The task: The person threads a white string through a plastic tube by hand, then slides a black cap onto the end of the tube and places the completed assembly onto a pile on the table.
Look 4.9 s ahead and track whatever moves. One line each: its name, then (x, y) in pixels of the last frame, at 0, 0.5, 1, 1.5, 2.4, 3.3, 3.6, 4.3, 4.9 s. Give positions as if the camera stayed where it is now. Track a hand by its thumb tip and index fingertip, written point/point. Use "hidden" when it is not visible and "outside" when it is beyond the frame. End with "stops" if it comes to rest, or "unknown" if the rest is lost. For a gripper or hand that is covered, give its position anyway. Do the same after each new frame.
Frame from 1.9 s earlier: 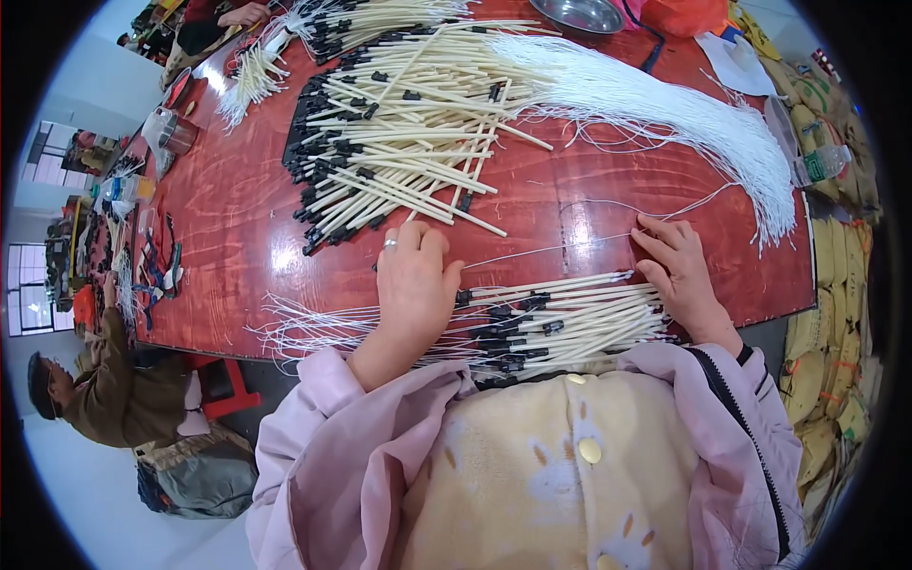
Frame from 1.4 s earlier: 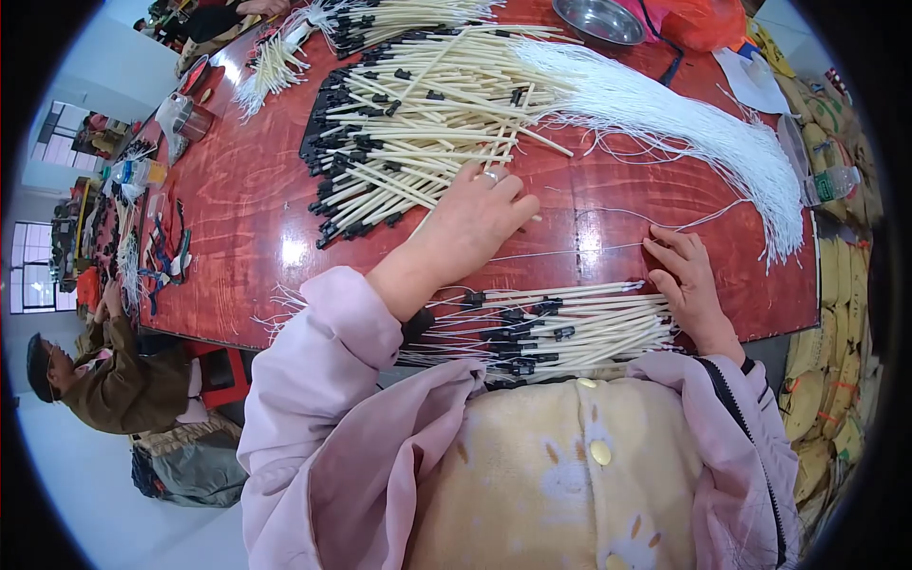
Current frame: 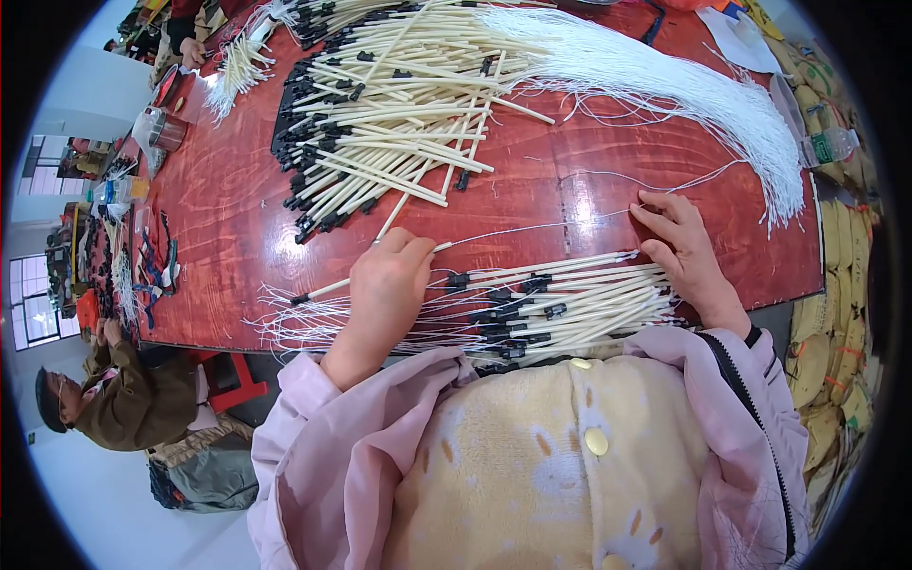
cream tube with black cap: (372, 272) (493, 232) (495, 230) (595, 287) hidden hidden hidden hidden hidden
cream tube with black cap: (383, 178) (383, 178) (383, 178) (383, 178) (383, 178) (383, 178) (383, 178) (370, 174) (355, 264)
single white string: (591, 218) (589, 211) (544, 224) (447, 319) hidden hidden hidden hidden hidden
single white string: hidden hidden hidden (668, 184) (642, 195) (609, 189) (603, 198) (596, 199) (595, 198)
left hand: (431, 256)/(434, 251) (565, 256)/(570, 236) (412, 242)/(404, 240) (218, 310)/(211, 312) (511, 191)/(492, 197) (461, 226)/(447, 234) (441, 224)/(427, 234) (406, 183)/(417, 170) (410, 239)/(412, 228)
right hand: (647, 246)/(639, 209) (606, 264)/(595, 202) (573, 227)/(573, 217) (664, 277)/(678, 266) (644, 248)/(651, 179) (644, 238)/(653, 181) (647, 241)/(652, 191) stops

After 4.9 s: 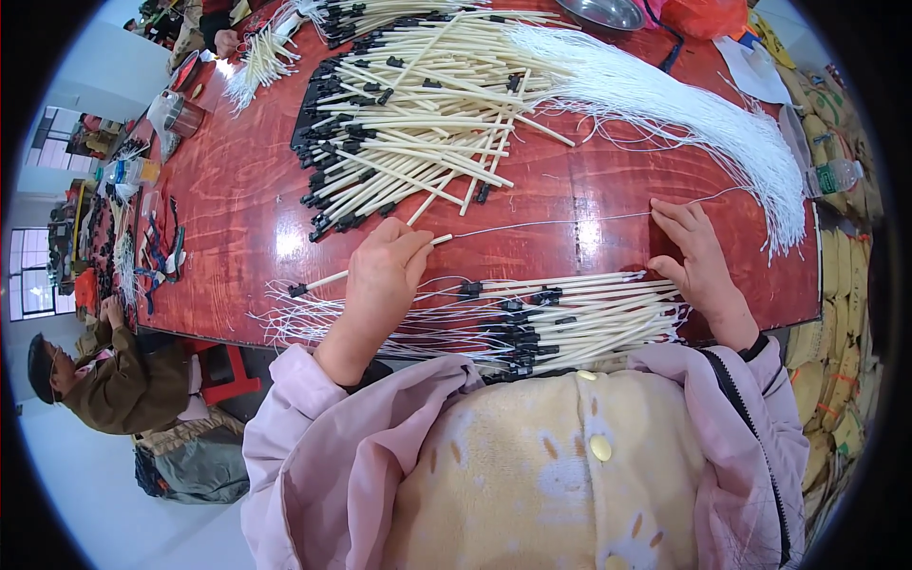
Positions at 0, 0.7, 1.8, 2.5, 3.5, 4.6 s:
cream tube with black cap: (370, 266) (393, 259) (532, 237) (621, 290) hidden hidden
single white string: (606, 218) (615, 218) (601, 236) (487, 316) hidden hidden
single white string: hidden hidden hidden hidden (633, 142) (664, 178)
left hand: (426, 246)/(428, 236) (446, 244)/(450, 234) (446, 255)/(443, 238) (256, 303)/(249, 296) (604, 136)/(602, 133) (608, 181)/(592, 187)
right hand: (648, 265)/(659, 213) (645, 268)/(654, 210) (606, 244)/(597, 218) (669, 287)/(666, 268) (628, 152)/(625, 120) (630, 192)/(629, 188)

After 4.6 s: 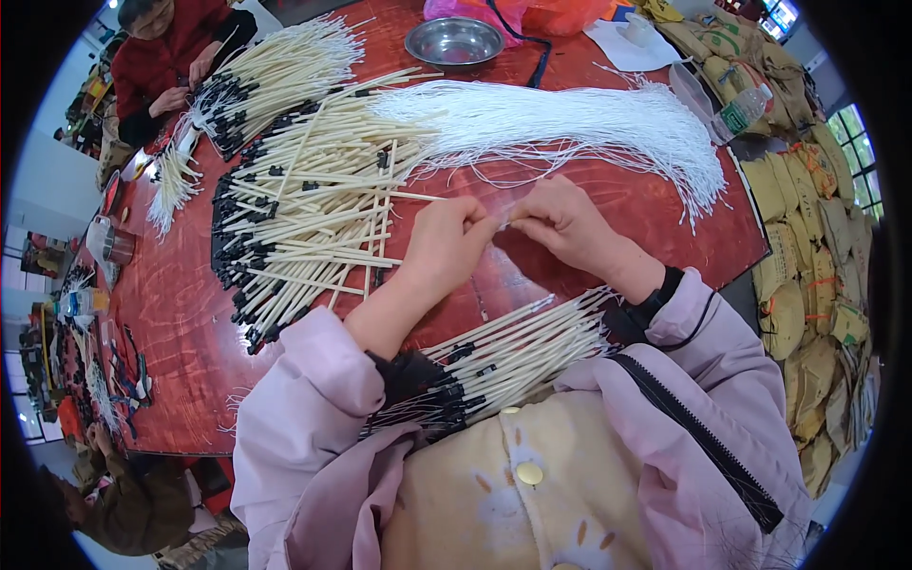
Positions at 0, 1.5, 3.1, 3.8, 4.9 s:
cream tube with black cap: (325, 252) (325, 252) hidden (324, 378) (341, 363)
single white string: (549, 199) (515, 241) (502, 240) (502, 240) (502, 250)
left hand: (493, 225)/(482, 234) (377, 326)/(364, 336) unknown
right hand: (519, 226)/(517, 222) (551, 258)/(545, 220) (549, 265)/(540, 221) (548, 264)/(537, 222) (555, 264)/(537, 231)

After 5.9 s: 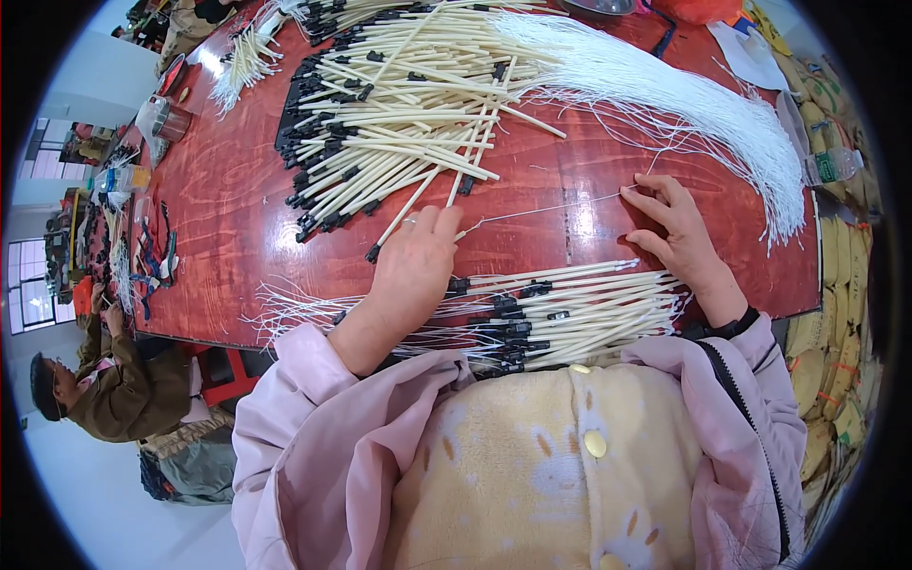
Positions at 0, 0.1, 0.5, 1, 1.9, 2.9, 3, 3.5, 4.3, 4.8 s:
cream tube with black cap: (395, 276) (394, 276) (417, 248) (515, 221) (520, 229) (528, 230) (525, 231) (525, 227) (493, 234) (481, 229)
single white string: (598, 199) (598, 197) (602, 198) (603, 201) (607, 220) (599, 220) (595, 218) (610, 209) (599, 214) (587, 232)
left hand: (449, 249)/(461, 227) (441, 251)/(444, 236) (477, 230)/(478, 221) (575, 242)/(579, 226) (523, 239)/(530, 229) (538, 240)/(545, 228) (538, 239)/(545, 227) (521, 231)/(528, 220) (558, 232)/(579, 208) (571, 242)/(575, 233)
right hand: (636, 238)/(627, 192) (636, 238)/(627, 192) (636, 238)/(627, 191) (622, 254)/(609, 199) (629, 273)/(622, 225) (617, 277)/(599, 222) (616, 277)/(599, 220) (618, 227)/(610, 197) (595, 237)/(603, 228) (588, 246)/(594, 234)

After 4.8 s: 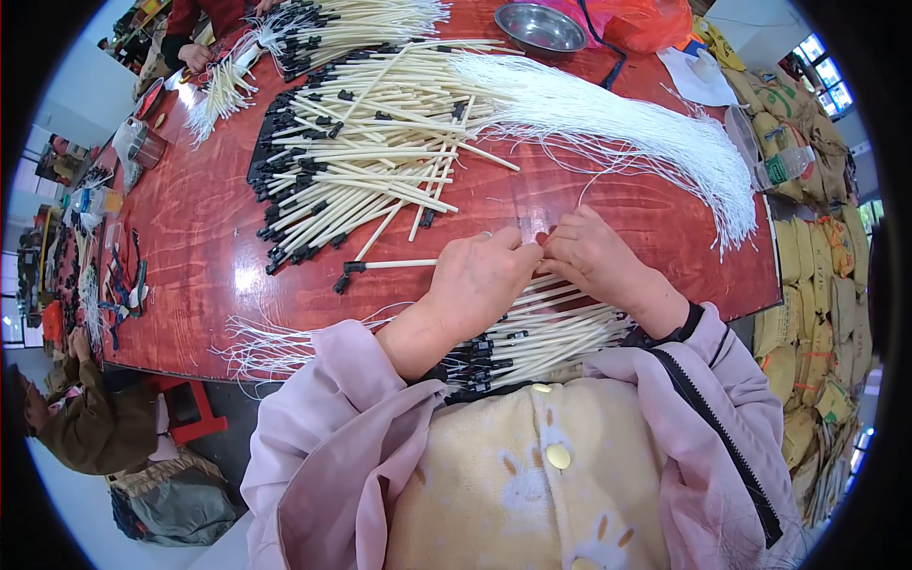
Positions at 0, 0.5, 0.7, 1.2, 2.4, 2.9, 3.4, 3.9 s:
cream tube with black cap: (442, 262) (432, 271) (434, 271) (435, 274) (455, 249) (465, 246) (557, 298) (557, 298)
single white string: (542, 256) (538, 253) (535, 257) (536, 261) (535, 256) (527, 249) (396, 350) hidden
left hand: (527, 267)/(531, 258) (520, 262)/(514, 254) (521, 265)/(519, 256) (527, 267)/(523, 259) (500, 256)/(503, 192) (330, 261)/(327, 251) (203, 372)/(202, 369) (316, 307)/(309, 296)
right hand: (544, 270)/(549, 258) (551, 262)/(552, 251) (550, 269)/(548, 259) (544, 266)/(545, 254) (547, 264)/(544, 252) (565, 259)/(564, 248) (638, 343)/(639, 325) (598, 217)/(595, 182)

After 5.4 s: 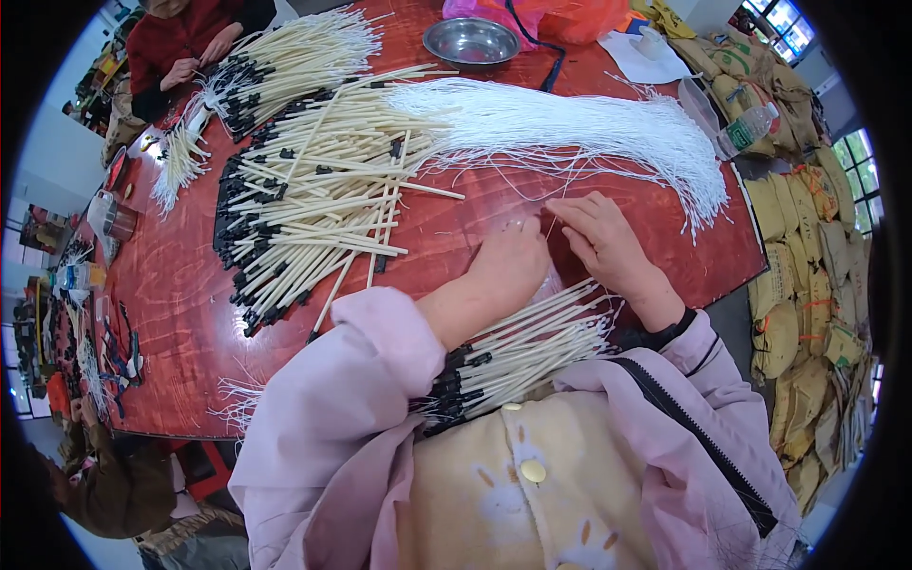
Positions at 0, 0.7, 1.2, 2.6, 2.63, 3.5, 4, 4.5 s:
cream tube with black cap: (335, 289) (335, 289) (335, 289) (308, 359) (308, 360) (311, 356) (333, 355) (396, 315)
single white string: (566, 188) (541, 242) (533, 248) stops
left hand: (527, 260)/(528, 249) (408, 295)/(404, 291) (375, 310)/(363, 300) (347, 337)/(346, 332) (347, 337)/(346, 332) (350, 335)/(350, 329) (374, 343)/(375, 336) (443, 299)/(447, 287)
right hand: (572, 233)/(553, 204) (555, 280)/(547, 233) (569, 289)/(550, 233) (568, 279)/(550, 235) (567, 279)/(550, 235) (561, 281)/(551, 236) (558, 281)/(550, 234) (558, 292)/(549, 240)

